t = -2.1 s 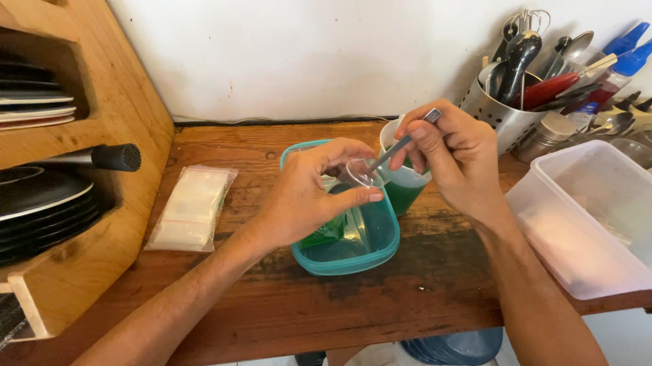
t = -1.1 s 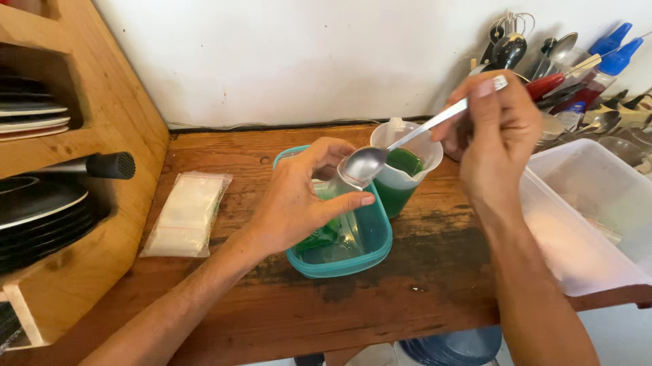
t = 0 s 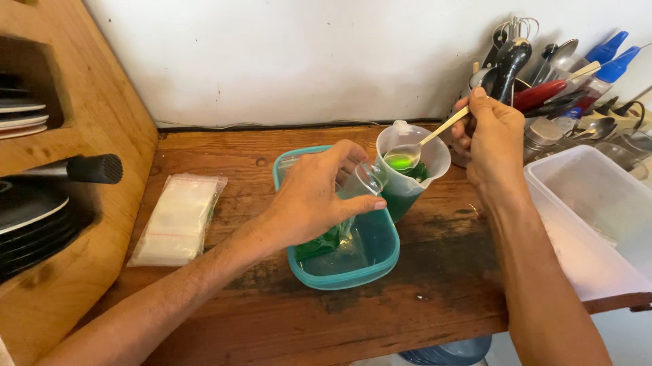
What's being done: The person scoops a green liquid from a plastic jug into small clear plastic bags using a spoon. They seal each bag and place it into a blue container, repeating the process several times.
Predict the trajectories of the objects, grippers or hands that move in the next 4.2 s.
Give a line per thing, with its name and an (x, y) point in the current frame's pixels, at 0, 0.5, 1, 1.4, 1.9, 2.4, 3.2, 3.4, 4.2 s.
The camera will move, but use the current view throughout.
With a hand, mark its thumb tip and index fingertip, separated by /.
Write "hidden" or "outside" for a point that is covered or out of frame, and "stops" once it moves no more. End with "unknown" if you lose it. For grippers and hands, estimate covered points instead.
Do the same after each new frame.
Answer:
long metal spoon: (436, 133) (447, 127) (433, 134) (432, 135) (425, 146) (445, 122) (442, 128) stops
left hand: (379, 205)/(364, 164) (385, 205)/(369, 169) (386, 208)/(373, 166) stops
right hand: (478, 87)/(455, 106) (487, 82)/(470, 104) (480, 78)/(461, 105) (485, 77)/(465, 104) (483, 106)/(457, 119) (498, 72)/(473, 97) (481, 85)/(465, 107) stops

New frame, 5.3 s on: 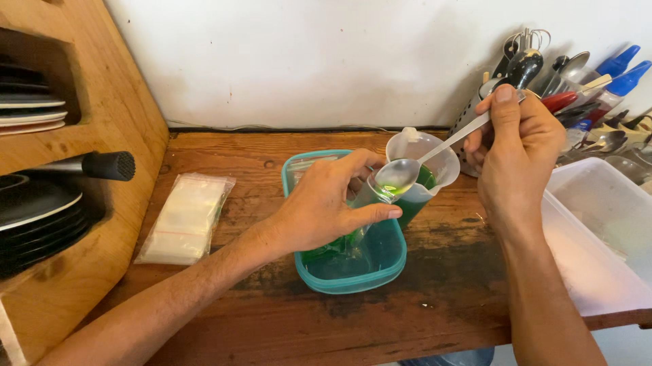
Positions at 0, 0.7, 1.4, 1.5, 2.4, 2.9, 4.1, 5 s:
long metal spoon: (445, 144) (481, 125) (444, 144) (448, 142) (463, 135) (456, 140) (456, 157) (456, 135)
right hand: (507, 86)/(481, 113) (575, 87)/(533, 104) (480, 96)/(462, 120) (487, 94)/(467, 120) (509, 90)/(490, 113) (503, 91)/(484, 115) (532, 126)/(497, 131) (510, 87)/(487, 112)

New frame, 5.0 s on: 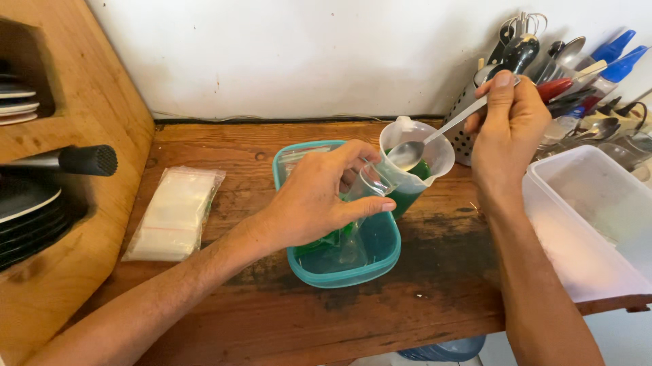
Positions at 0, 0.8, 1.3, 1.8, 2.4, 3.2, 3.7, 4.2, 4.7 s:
long metal spoon: (451, 124) (454, 124) (453, 128) (446, 145) (464, 120) (440, 133) (449, 128) (455, 128) (441, 138)
right hand: (507, 73)/(482, 99) (501, 78)/(480, 101) (514, 71)/(486, 98) (521, 102)/(490, 117) (535, 71)/(507, 96) (486, 83)/(464, 108) (495, 84)/(476, 105) (505, 79)/(483, 104) (497, 80)/(475, 109)

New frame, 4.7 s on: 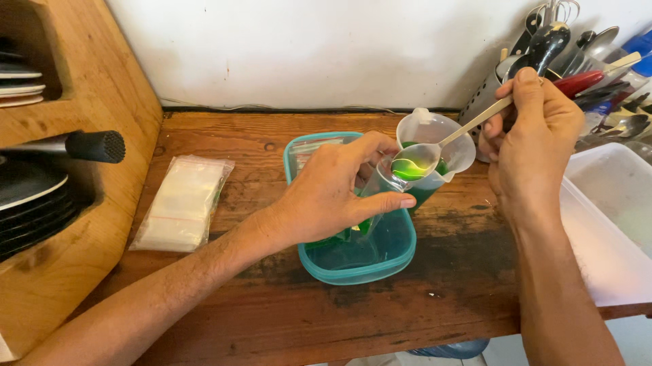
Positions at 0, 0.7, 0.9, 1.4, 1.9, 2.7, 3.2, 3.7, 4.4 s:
long metal spoon: (463, 130) (469, 151) (507, 123) (465, 122) (458, 126) (476, 122) (475, 126) (460, 136) (417, 159)
right hand: (527, 69)/(501, 100) (564, 127)/(529, 126) (635, 91)/(572, 103) (523, 70)/(492, 95) (505, 73)/(479, 100) (532, 73)/(508, 98) (537, 70)/(511, 98) (532, 73)/(500, 102) (445, 119)/(427, 138)

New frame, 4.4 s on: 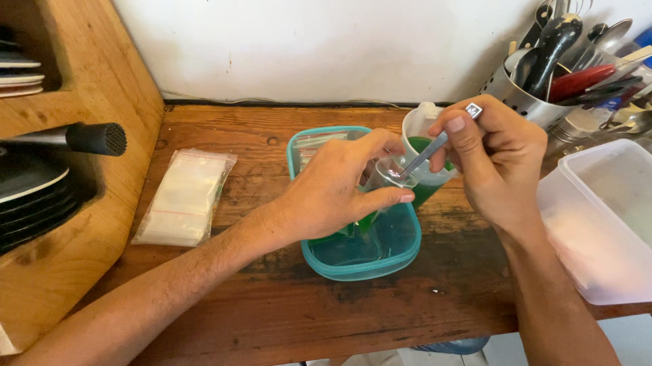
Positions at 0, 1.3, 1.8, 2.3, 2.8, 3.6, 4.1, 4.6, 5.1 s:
long metal spoon: (424, 155) (473, 122) (474, 122) (483, 118) (477, 125) (470, 130) (487, 138) (493, 119) (450, 138)
left hand: (412, 197)/(404, 161) (413, 199)/(394, 152) stops
right hand: (454, 113)/(435, 132) (527, 67)/(498, 92) (533, 69)/(509, 94) (546, 68)/(519, 92) (549, 64)/(520, 92) (554, 74)/(515, 99) (599, 99)/(553, 110) (580, 65)/(545, 91) (469, 90)/(463, 106)

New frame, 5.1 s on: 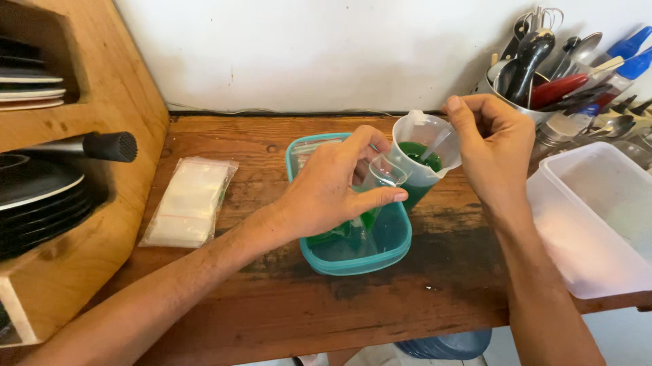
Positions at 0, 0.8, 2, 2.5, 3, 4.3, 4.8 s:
long metal spoon: (436, 142) (459, 130) stops
small clear zip bag: (378, 183) (352, 180) (381, 215) (334, 217) (327, 215) (335, 236) (335, 236)
small clear zip bag: hidden hidden hidden hidden hidden (597, 207) outside
left hand: (403, 198)/(384, 157) (376, 187)/(349, 145) (364, 181)/(356, 192) (323, 196)/(318, 197) (304, 179)/(320, 169) (322, 172)/(319, 152) (348, 159)/(341, 137)
right hand: (452, 99)/(447, 114) (354, 180)/(352, 144) (375, 177)/(380, 177) (353, 184)/(353, 174) (373, 156)/(372, 152) (599, 219)/(598, 203) outside

